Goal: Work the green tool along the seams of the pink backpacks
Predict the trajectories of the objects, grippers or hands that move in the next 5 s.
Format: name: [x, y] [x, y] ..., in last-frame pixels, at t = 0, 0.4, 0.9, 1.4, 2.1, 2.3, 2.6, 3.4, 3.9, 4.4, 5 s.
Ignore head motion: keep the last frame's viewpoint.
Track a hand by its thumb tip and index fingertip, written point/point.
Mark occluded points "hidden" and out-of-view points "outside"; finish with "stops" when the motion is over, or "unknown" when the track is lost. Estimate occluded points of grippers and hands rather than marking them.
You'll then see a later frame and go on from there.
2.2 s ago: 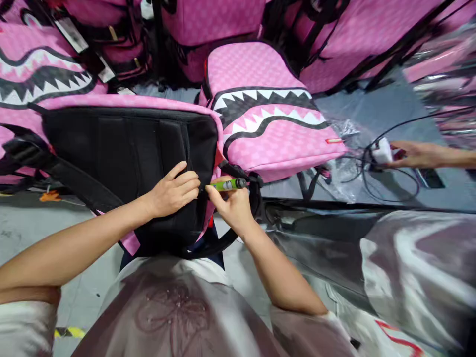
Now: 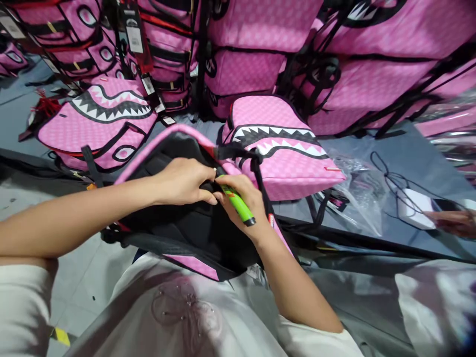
green pen-shaped tool with black end: [238, 204] [219, 201] [218, 198] [214, 186] [208, 182] [208, 183] [206, 182] [205, 186] stops
left hand: [210, 199]/[203, 186] [198, 174]/[213, 146] [191, 183]/[215, 146] [193, 175]/[203, 145] [194, 173]/[204, 149] [194, 172]/[204, 149] [193, 172]/[203, 150] [193, 172]/[203, 150] [193, 172]/[202, 151] [181, 180]/[199, 144] [175, 180]/[199, 147]
right hand: [214, 195]/[212, 185] [209, 192]/[201, 189] [206, 194]/[207, 185] [202, 188]/[200, 183] [202, 184]/[195, 181] [202, 186]/[196, 182] [201, 185]/[194, 183] [199, 185]/[196, 182] [199, 184]/[196, 181] [199, 188]/[196, 185] [198, 187]/[194, 185]

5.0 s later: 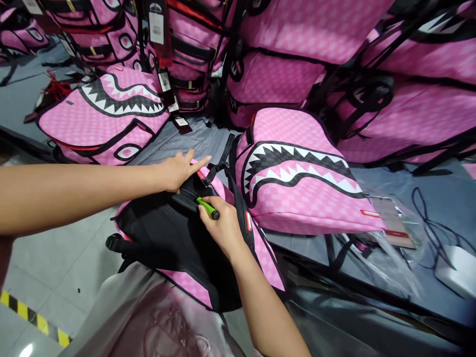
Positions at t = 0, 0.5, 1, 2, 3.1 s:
green pen-shaped tool with black end: [207, 207] [210, 205] [198, 197] [192, 196] [188, 192]
pink shark-mouth backpack with black back: [190, 236] [195, 236] [193, 236] [187, 226] [187, 226]
left hand: [177, 191]/[210, 158] [177, 182]/[196, 150] [176, 181]/[193, 151] stops
right hand: [202, 205]/[198, 202] [203, 205]/[200, 201] [191, 198]/[188, 193] [185, 197]/[184, 189] [186, 196]/[181, 186]

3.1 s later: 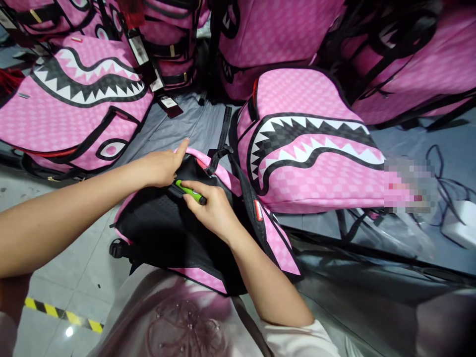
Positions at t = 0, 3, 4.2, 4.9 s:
green pen-shaped tool with black end: [190, 191] [474, 306] [214, 183] [227, 192]
pink shark-mouth backpack with black back: [195, 226] [184, 213] [198, 234] [193, 231]
left hand: [174, 174]/[187, 139] [194, 165]/[186, 127] [172, 197]/[171, 192] [161, 191]/[147, 176]
right hand: [189, 196]/[181, 185] [450, 269]/[431, 265] [215, 185]/[203, 185] [180, 182]/[174, 183]

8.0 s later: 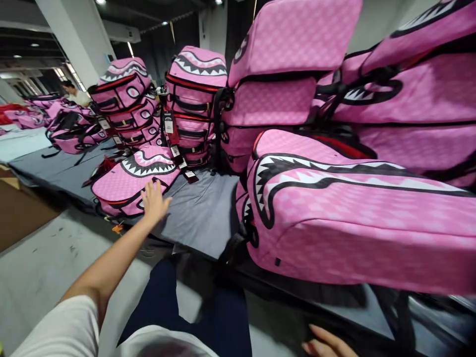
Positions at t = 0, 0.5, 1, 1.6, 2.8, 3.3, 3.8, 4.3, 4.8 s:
green pen-shaped tool with black end: hidden hidden hidden hidden [221, 282] [217, 248] [225, 250] stops
pink shark-mouth backpack with black back: [138, 180] [123, 171] [143, 285] [168, 255] [175, 247] [171, 237] [169, 232] stops
left hand: [172, 198]/[159, 182] [138, 179]/[134, 182] [123, 263]/[140, 273] [146, 277]/[145, 266] [203, 246]/[201, 235] [207, 248]/[205, 242] [205, 247]/[203, 246] stops

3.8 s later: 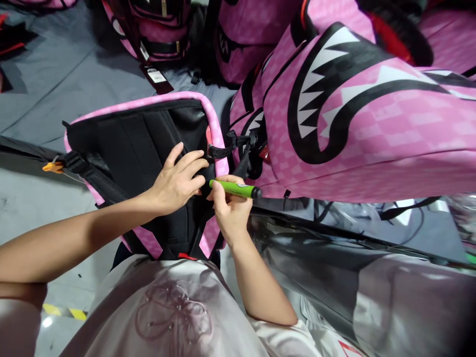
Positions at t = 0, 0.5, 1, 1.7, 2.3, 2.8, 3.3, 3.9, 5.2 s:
green pen-shaped tool with black end: [234, 188] [233, 188] [237, 186] [232, 186] [233, 187] [229, 243] [229, 219] [216, 208] [206, 176]
pink shark-mouth backpack with black back: [147, 174] [146, 174] [146, 173] [145, 168] [145, 168] [135, 196] [183, 226] [181, 208] [174, 203]
left hand: [200, 185]/[197, 184] [201, 185]/[198, 184] [200, 185]/[198, 184] [201, 185]/[198, 182] [199, 185]/[201, 182] [185, 195]/[170, 181] [206, 180]/[211, 170] [195, 164]/[226, 113] [189, 157]/[211, 110]
right hand: [215, 182]/[217, 182] [215, 182]/[217, 182] [214, 180]/[214, 183] [215, 179]/[215, 183] [215, 179]/[217, 181] [210, 224]/[213, 208] [217, 206]/[213, 197] [196, 202]/[197, 188] [202, 181]/[190, 175]

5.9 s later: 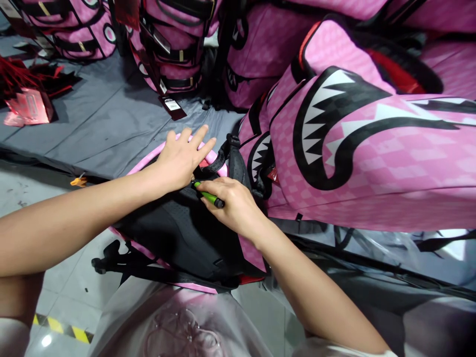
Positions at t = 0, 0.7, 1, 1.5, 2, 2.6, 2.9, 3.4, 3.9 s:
green pen-shaped tool with black end: [209, 195] [210, 198] [213, 198] [212, 198] [207, 199] [203, 197] [187, 188] stops
pink shark-mouth backpack with black back: [186, 220] [189, 223] [190, 223] [189, 225] [194, 230] [195, 229] [195, 228] [190, 223] [189, 222]
left hand: [193, 172]/[217, 140] [193, 172]/[215, 141] [193, 172]/[214, 141] [182, 177]/[210, 137] [172, 174]/[201, 134] [169, 169]/[180, 128] stops
right hand: [207, 199]/[199, 193] [203, 196]/[198, 191] [203, 196]/[198, 191] [206, 198]/[202, 193] [203, 198]/[198, 194] [196, 197]/[191, 190] [180, 189]/[175, 181] [180, 188]/[176, 182] [183, 191]/[173, 181]

